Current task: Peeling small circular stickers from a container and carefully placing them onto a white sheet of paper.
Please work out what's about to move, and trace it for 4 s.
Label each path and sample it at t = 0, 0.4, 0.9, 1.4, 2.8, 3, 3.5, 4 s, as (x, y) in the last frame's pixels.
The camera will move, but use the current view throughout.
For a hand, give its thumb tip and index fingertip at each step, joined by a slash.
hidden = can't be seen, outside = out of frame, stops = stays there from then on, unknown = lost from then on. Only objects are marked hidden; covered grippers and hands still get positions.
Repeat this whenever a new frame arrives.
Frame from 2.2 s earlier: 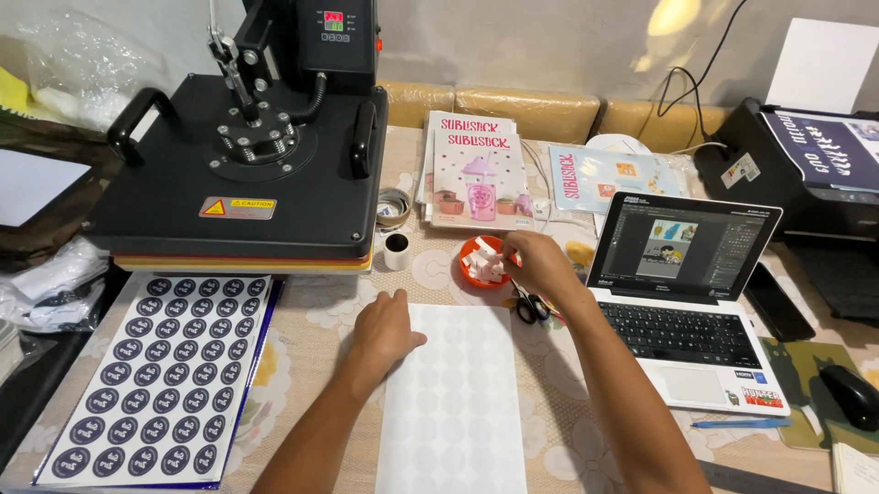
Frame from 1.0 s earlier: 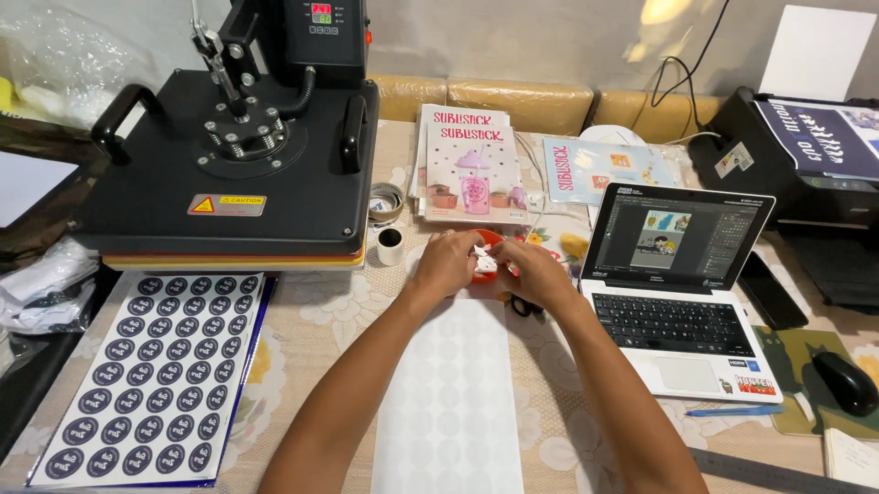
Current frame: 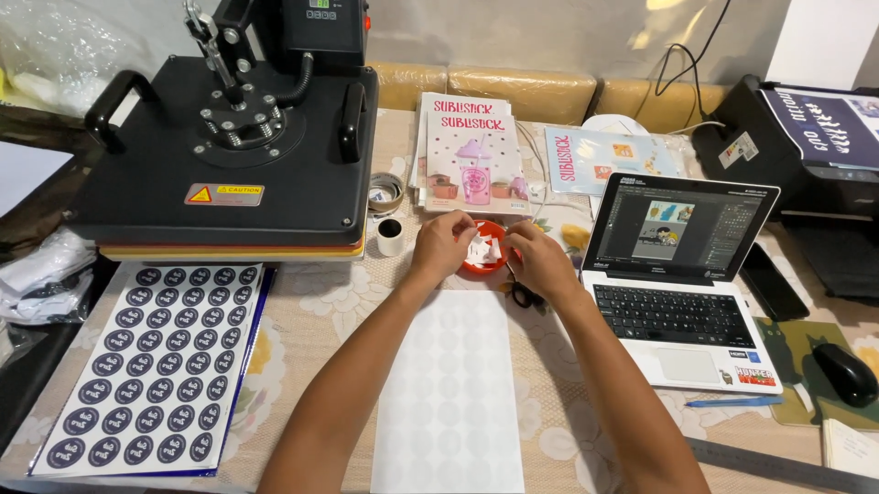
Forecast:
small strip of adhesive tape: hidden (493, 239) (490, 287) (485, 333) (485, 354) (482, 358) (488, 357) (478, 362)
small white backing paper strip: hidden hidden hidden (488, 328) (526, 260) (546, 256) hidden hidden
left hand: (475, 233)/(476, 229) (490, 239)/(494, 234) (488, 281)/(464, 265) (480, 348)/(487, 338) (515, 264)/(515, 258) (549, 254)/(547, 257) (526, 219)/(541, 218) (436, 326)/(422, 295)
right hand: (509, 256)/(509, 251) (500, 243)/(496, 237) (492, 296)/(490, 291) (482, 352)/(484, 341) (504, 368)/(490, 347) (500, 367)/(491, 350) (499, 366)/(496, 350) (492, 361)/(487, 357)

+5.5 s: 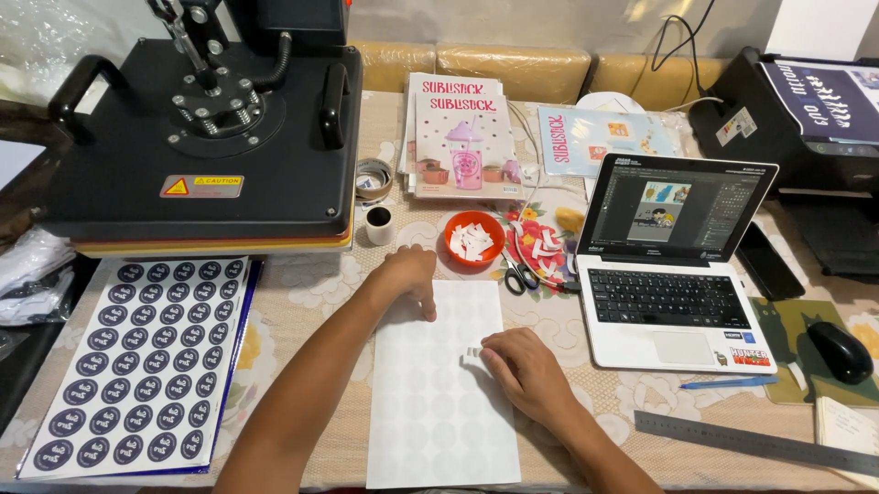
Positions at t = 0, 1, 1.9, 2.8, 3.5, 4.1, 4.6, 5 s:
white sheet with faint circle pattern: (442, 381) (449, 308) (466, 266) (465, 260) (469, 288) (477, 303) (481, 339) (492, 351)
small strip of adhesive tape: (472, 354) (503, 317) (482, 331) (514, 355) (517, 380) (522, 344) (556, 206) (514, 217)
left hand: (433, 323)/(426, 276) (417, 255)/(422, 221) (418, 259)/(424, 250) (413, 252)/(411, 254) (421, 235)/(431, 217) (439, 255)/(432, 266) (461, 273)/(463, 268) (470, 280)/(473, 276)
right hand: (484, 354)/(482, 352) (523, 308)/(522, 265) (497, 326)/(499, 285) (526, 347)/(513, 307) (525, 366)/(506, 331) (536, 339)/(542, 270) (574, 205)/(568, 183) (533, 209)/(512, 203)

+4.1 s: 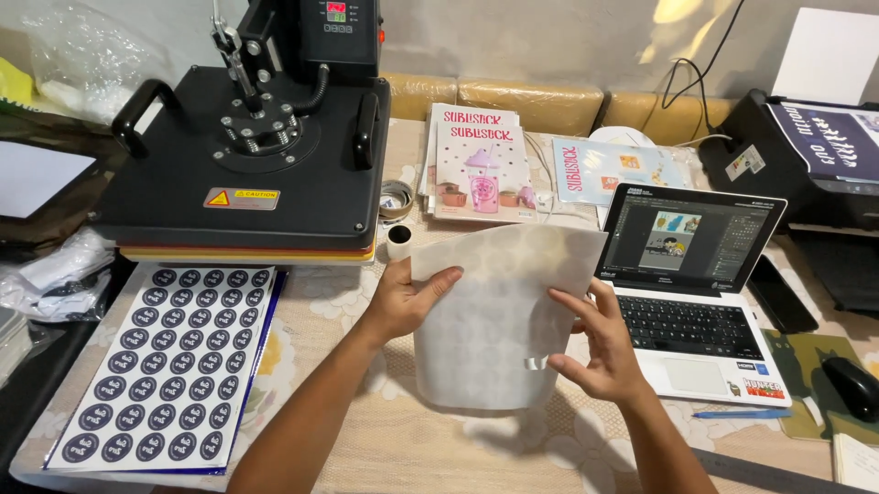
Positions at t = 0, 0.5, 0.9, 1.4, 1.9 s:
white sheet with faint circle pattern: (494, 318) (498, 349) (510, 359) stops
small strip of adhesive tape: (536, 362) (573, 228) (533, 237) (532, 249) (533, 248)
left hand: (460, 271)/(452, 282) (480, 288)/(482, 284) (490, 295)/(493, 291) (489, 303)/(499, 287) (488, 299)/(495, 283)
right hand: (549, 358)/(555, 292) (590, 228)/(584, 207) (551, 230)/(532, 224) (564, 250)/(540, 256) (552, 244)/(524, 243)

